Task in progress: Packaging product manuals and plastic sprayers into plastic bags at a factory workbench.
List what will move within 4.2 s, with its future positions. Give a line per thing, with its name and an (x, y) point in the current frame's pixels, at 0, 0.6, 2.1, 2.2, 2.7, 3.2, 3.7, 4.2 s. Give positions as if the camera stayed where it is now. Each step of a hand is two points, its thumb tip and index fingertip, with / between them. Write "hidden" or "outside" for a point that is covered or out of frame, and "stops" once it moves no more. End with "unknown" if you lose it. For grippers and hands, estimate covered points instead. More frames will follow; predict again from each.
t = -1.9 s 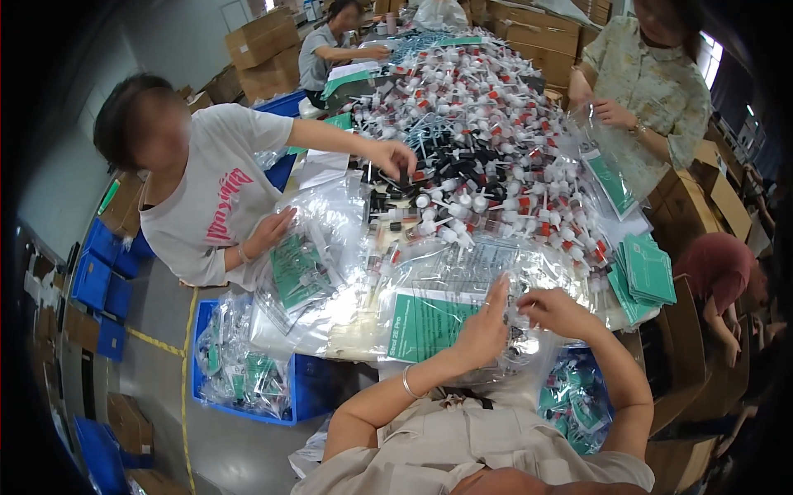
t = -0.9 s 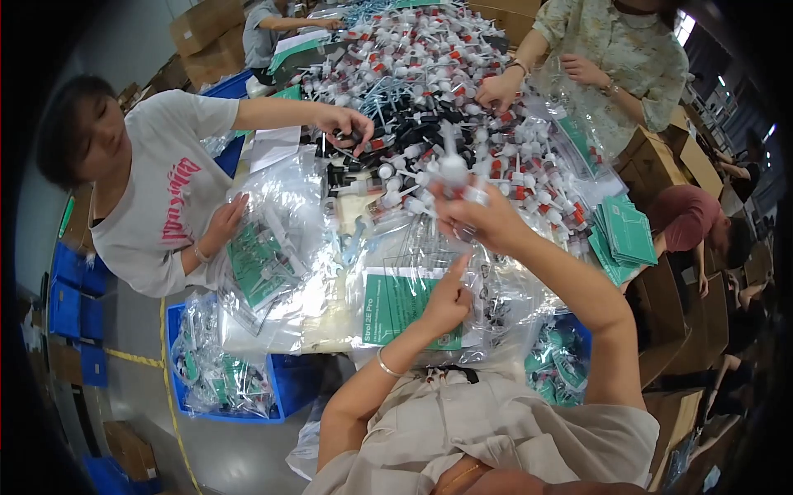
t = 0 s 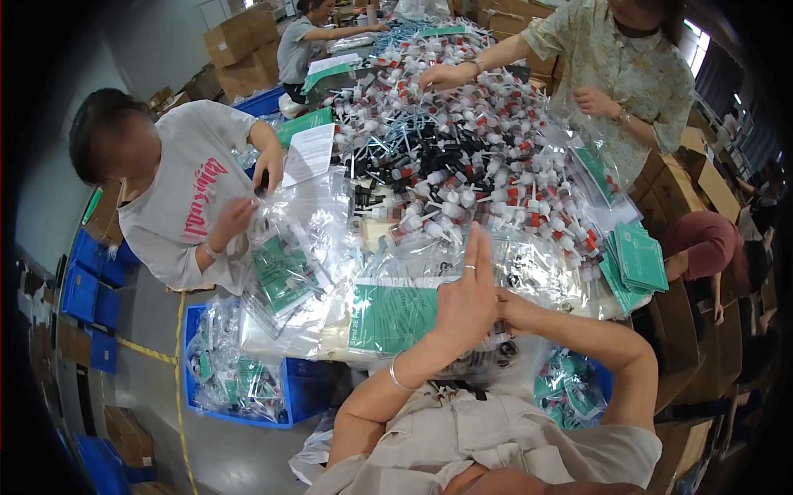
clear plastic bag with green manual: (421, 317) (430, 313) (435, 317) stops
handful of small white-nozzle bottles: (443, 282) (430, 318) (406, 325) stops
handful of black parts and bolts: hidden hidden hidden hidden (366, 181) (369, 197) (373, 143) (358, 154)
left hand: (482, 293)/(478, 236) (514, 304)/(512, 249) (494, 302)/(482, 265) (495, 302)/(483, 264) (493, 303)/(486, 263) (494, 301)/(488, 265) (494, 303)/(490, 267) (497, 305)/(494, 269)
right hand: (477, 313)/(467, 306) (476, 306)/(459, 294) (383, 138)/(383, 128) (384, 136)/(386, 123) (369, 188)/(371, 180) (372, 212)/(375, 194) (367, 150)/(373, 150) (375, 165)/(373, 158)

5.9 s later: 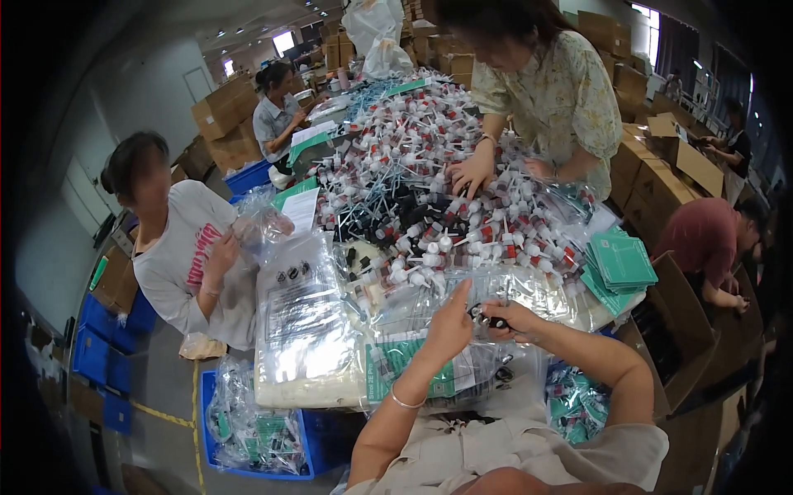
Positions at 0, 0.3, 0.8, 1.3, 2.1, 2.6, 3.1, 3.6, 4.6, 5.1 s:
clear plastic bag with green manual: (428, 361) (431, 353) (450, 358) (433, 352) (432, 353) (432, 361) (430, 361) (445, 356) (431, 343) (416, 307)
handful of black parts and bolts: (492, 318) (437, 338) (425, 343) (411, 349) (411, 349) (411, 349) (411, 349) (411, 349) hidden hidden
left hand: (463, 315)/(468, 279) (488, 316)/(494, 272) (459, 297)/(461, 254) (464, 315)/(459, 281) (475, 328)/(475, 317) (475, 331)/(474, 320) (486, 336)/(485, 324) (481, 327)/(477, 296) (428, 285)/(435, 240) (382, 260)/(396, 200)
right hand: (486, 301)/(483, 310) (459, 330)/(456, 330) (452, 322)/(438, 315) (478, 310)/(478, 310) (377, 285)/(368, 269) (368, 298)/(370, 281) (355, 279)/(347, 271) (389, 246)/(390, 231) (498, 300)/(467, 298) (489, 282)/(492, 274)

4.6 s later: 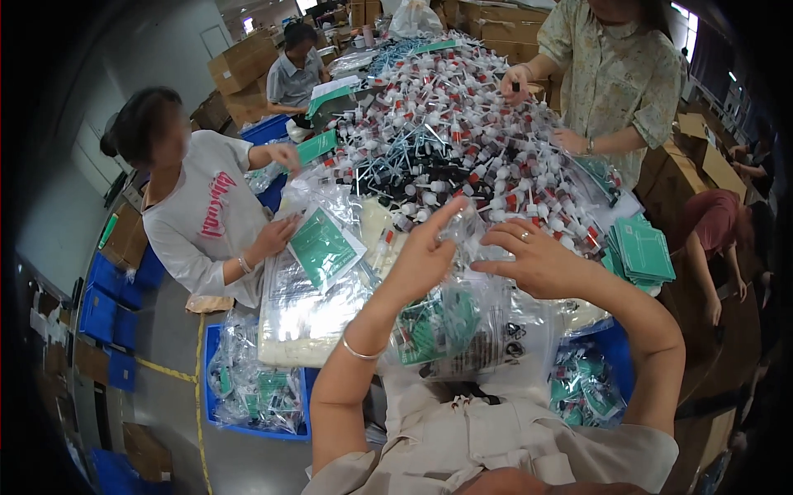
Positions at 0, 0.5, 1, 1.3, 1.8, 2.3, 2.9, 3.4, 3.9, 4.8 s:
clear plastic bag with green manual: (446, 309) (438, 270) (611, 286) (652, 403) (598, 411) (598, 411) hidden hidden hidden hidden
thin stack of clear printed bags: (496, 334) (496, 334) (496, 334) (496, 334) (496, 334) (480, 346) (483, 343) (467, 325) (469, 315) (469, 315)
left hand: (452, 248)/(463, 202) (410, 214)/(430, 153) (608, 221)/(620, 146) (547, 296)/(565, 281) (504, 324)/(518, 312) (441, 341)/(428, 310) (442, 330)/(439, 318) (451, 295)/(447, 285) (457, 289)/(451, 283) (455, 297)/(451, 282)
right hand: (520, 273)/(489, 267) (520, 252)/(524, 243) (678, 302)/(688, 284) (678, 378)/(682, 373) (612, 449)/(611, 448) (545, 384)/(550, 365) (550, 372)/(548, 366) (399, 298)/(391, 287) (372, 301)/(364, 284) (421, 222)/(420, 219)

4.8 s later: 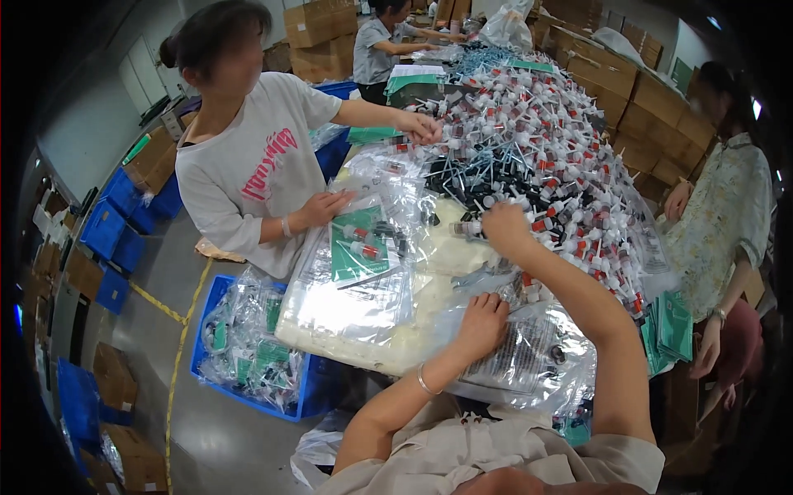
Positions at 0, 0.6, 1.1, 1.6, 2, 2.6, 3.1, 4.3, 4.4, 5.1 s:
left hand: (502, 324)/(504, 309) (502, 323)/(505, 303) (503, 317)/(499, 286) (499, 321)/(500, 287) (496, 308)/(498, 276) (497, 306)/(497, 276) (496, 308)/(497, 277) (495, 308)/(496, 277) (495, 308)/(497, 277) (493, 303)/(485, 270)
right hand: (488, 238)/(488, 235) (486, 262)/(483, 251) (525, 199)/(523, 179) (512, 241)/(505, 235) (559, 203)/(550, 189) (546, 205)/(541, 191) (433, 250)/(428, 225) (461, 208)/(471, 196) (484, 208)/(490, 196) (427, 215)/(424, 190)

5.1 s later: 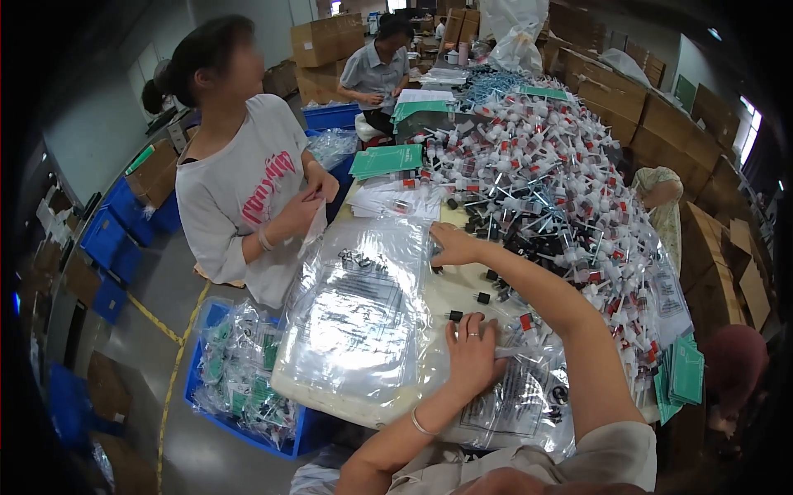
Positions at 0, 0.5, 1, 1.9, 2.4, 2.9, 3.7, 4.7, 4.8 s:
thick stack of clear printed bags: (356, 316) (356, 316) (356, 316) (342, 311) (332, 323) (333, 329) (336, 309) (344, 311) (343, 311)
left hand: (502, 358)/(495, 324) (500, 354)/(489, 319) (499, 358)/(492, 323) (383, 288)/(371, 280) (358, 287)/(346, 284) (358, 283)/(348, 282) (376, 280)/(365, 273) (411, 286)/(396, 269) (413, 286)/(397, 268)
right hand: (432, 259)/(429, 232) (439, 261)/(433, 236) (420, 267)/(420, 237) (426, 266)/(413, 245) (370, 242)/(372, 225) (383, 294)/(377, 276) (443, 208)/(448, 189) (484, 198)/(489, 180) (489, 197)/(495, 179)

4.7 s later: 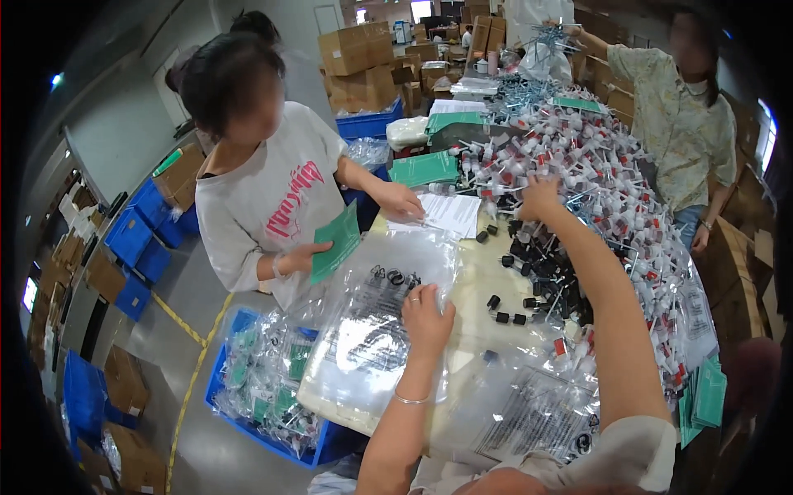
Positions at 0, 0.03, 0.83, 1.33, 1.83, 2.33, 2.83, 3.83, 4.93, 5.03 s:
white instruction sheets: (441, 214) (441, 214) (428, 214) (422, 209) (436, 211) stops
left hand: (447, 305)/(433, 287) (449, 304)/(434, 286) (472, 314)/(460, 292) (471, 316)/(462, 295) (464, 316)/(458, 296) (470, 309)/(461, 291) (492, 327)/(484, 298) (503, 340)/(512, 333) (586, 426)/(583, 413) (583, 425)/(583, 416)
right hand: (522, 215)/(527, 196) (527, 214)/(533, 196) (436, 203)/(430, 198) (440, 190)/(437, 186) (503, 224)/(501, 208) (476, 225)/(473, 211) (508, 267)/(504, 251) (562, 396)/(558, 369) (612, 439)/(619, 422) (612, 435)/(621, 418)

